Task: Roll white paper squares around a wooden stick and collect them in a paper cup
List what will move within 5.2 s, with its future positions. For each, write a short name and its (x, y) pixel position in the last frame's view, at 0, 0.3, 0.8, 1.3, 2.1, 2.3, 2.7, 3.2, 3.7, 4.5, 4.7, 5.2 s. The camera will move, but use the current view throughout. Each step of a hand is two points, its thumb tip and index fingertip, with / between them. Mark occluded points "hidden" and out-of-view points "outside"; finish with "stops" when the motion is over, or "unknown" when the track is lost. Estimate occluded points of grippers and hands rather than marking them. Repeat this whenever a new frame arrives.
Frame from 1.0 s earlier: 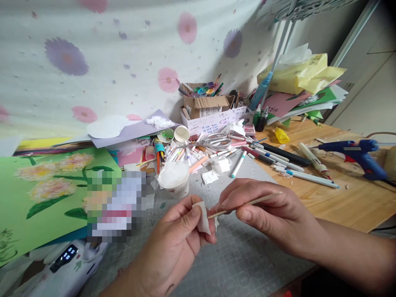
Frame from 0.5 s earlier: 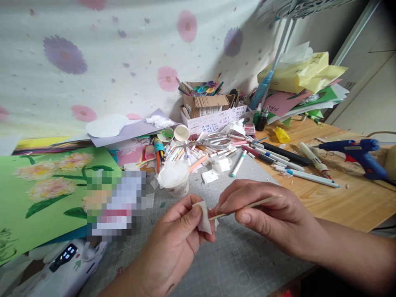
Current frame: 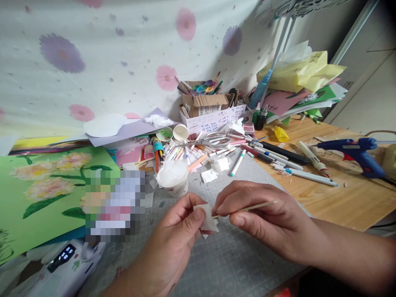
flat wooden stick with green print: (244, 210) (244, 205) (236, 209) (234, 192) (240, 195) (241, 195) (240, 195) (238, 196) (238, 187) (172, 152) (178, 142) (173, 154)
white paper square: (207, 218) (208, 214) (208, 217) (211, 215) (206, 220) (207, 220) (206, 219) (213, 223) (210, 214) (154, 174) (163, 175) (160, 178)
left hand: (204, 205)/(208, 213) (192, 203)/(191, 217) (209, 216)/(207, 223) (202, 206)/(202, 219) (207, 208)/(204, 221) (207, 209)/(204, 221) (207, 210)/(207, 219) (204, 213)/(203, 222) (200, 207)/(196, 219) (145, 172)/(150, 177) (147, 175)/(155, 177) (150, 175)/(157, 176)
right hand: (230, 220)/(220, 225) (229, 214)/(219, 215) (226, 217)/(214, 219) (230, 194)/(224, 200) (237, 200)/(226, 204) (233, 201)/(222, 208) (231, 202)/(221, 207) (228, 203)/(220, 207) (237, 187)/(230, 190) (166, 156)/(167, 162) (170, 143)/(170, 153) (165, 159)/(167, 167)

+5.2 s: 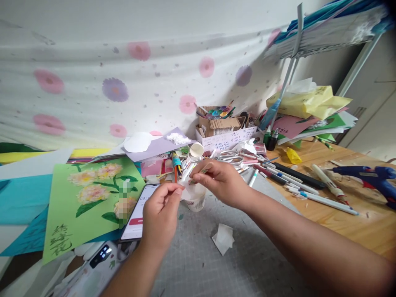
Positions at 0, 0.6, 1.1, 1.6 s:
flat wooden stick with green print: (201, 172) (201, 170) (206, 163) (204, 170)
white paper square: (189, 191) (186, 187) (187, 190) (174, 187)
left hand: (179, 188)/(184, 189) (188, 189)/(185, 187) (179, 190)/(179, 196) (172, 187)/(170, 196)
right hand: (195, 176)/(196, 182) (194, 172)/(193, 178) (199, 163)/(201, 169) (200, 173)/(199, 174)

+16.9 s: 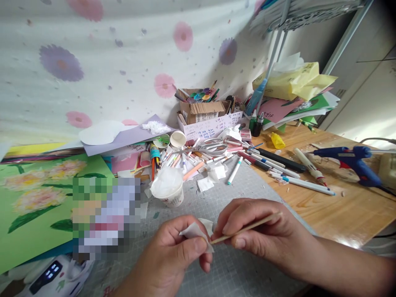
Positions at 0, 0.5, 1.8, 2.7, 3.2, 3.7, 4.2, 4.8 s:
flat wooden stick with green print: (246, 229) (244, 229) (244, 231) (242, 230) (244, 228) (241, 239) (237, 237) (235, 229)
white paper square: (197, 234) (197, 235) (198, 236) (199, 234) (201, 231) (207, 236) stops
left hand: (211, 239)/(207, 250) (212, 239)/(209, 250) (213, 241)/(209, 250) (209, 234)/(206, 248) (194, 221)/(188, 225) (208, 240)/(208, 254) (203, 238)/(207, 251) (199, 242)/(204, 257)
right hand: (232, 243)/(227, 246) (229, 244)/(224, 243) (230, 249)/(226, 244) (224, 245)/(223, 248) (224, 241)/(224, 247) (222, 248)/(217, 259) (221, 243)/(218, 253) (218, 238)/(217, 248)

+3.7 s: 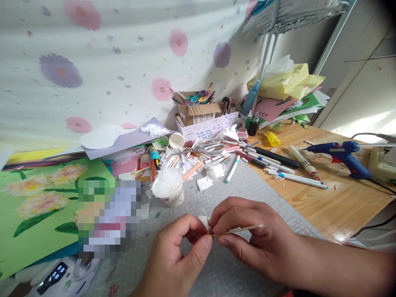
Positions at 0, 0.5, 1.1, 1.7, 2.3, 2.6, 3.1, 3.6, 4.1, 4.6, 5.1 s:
flat wooden stick with green print: (238, 230) (234, 228) (232, 222) (232, 218) (230, 218) (230, 214) (229, 217) (234, 207) (247, 203) (248, 186) (191, 163)
white paper square: (207, 229) (207, 231) (207, 232) (208, 229) (208, 229) (208, 229) (206, 225) (207, 224) (205, 224) (153, 183) (163, 185)
thin white paper square: hidden hidden hidden hidden hidden hidden hidden hidden (220, 217) (216, 200) (181, 185)
left hand: (208, 234)/(209, 247) (203, 233)/(207, 244) (199, 237)/(205, 250) (202, 236)/(207, 245) (200, 237)/(206, 248) (199, 232)/(203, 246) (204, 235)/(206, 247) (201, 234)/(202, 244) (199, 228)/(199, 237) (154, 192)/(152, 199) (152, 189)/(154, 195)
right hand: (221, 239)/(216, 249) (220, 235)/(217, 244) (217, 231)/(216, 239) (218, 229)/(218, 237) (216, 227)/(216, 236) (218, 225)/(221, 232) (215, 227)/(217, 237) (222, 219)/(228, 224) (235, 213)/(236, 217) (237, 191)/(238, 194) (183, 169)/(184, 173)

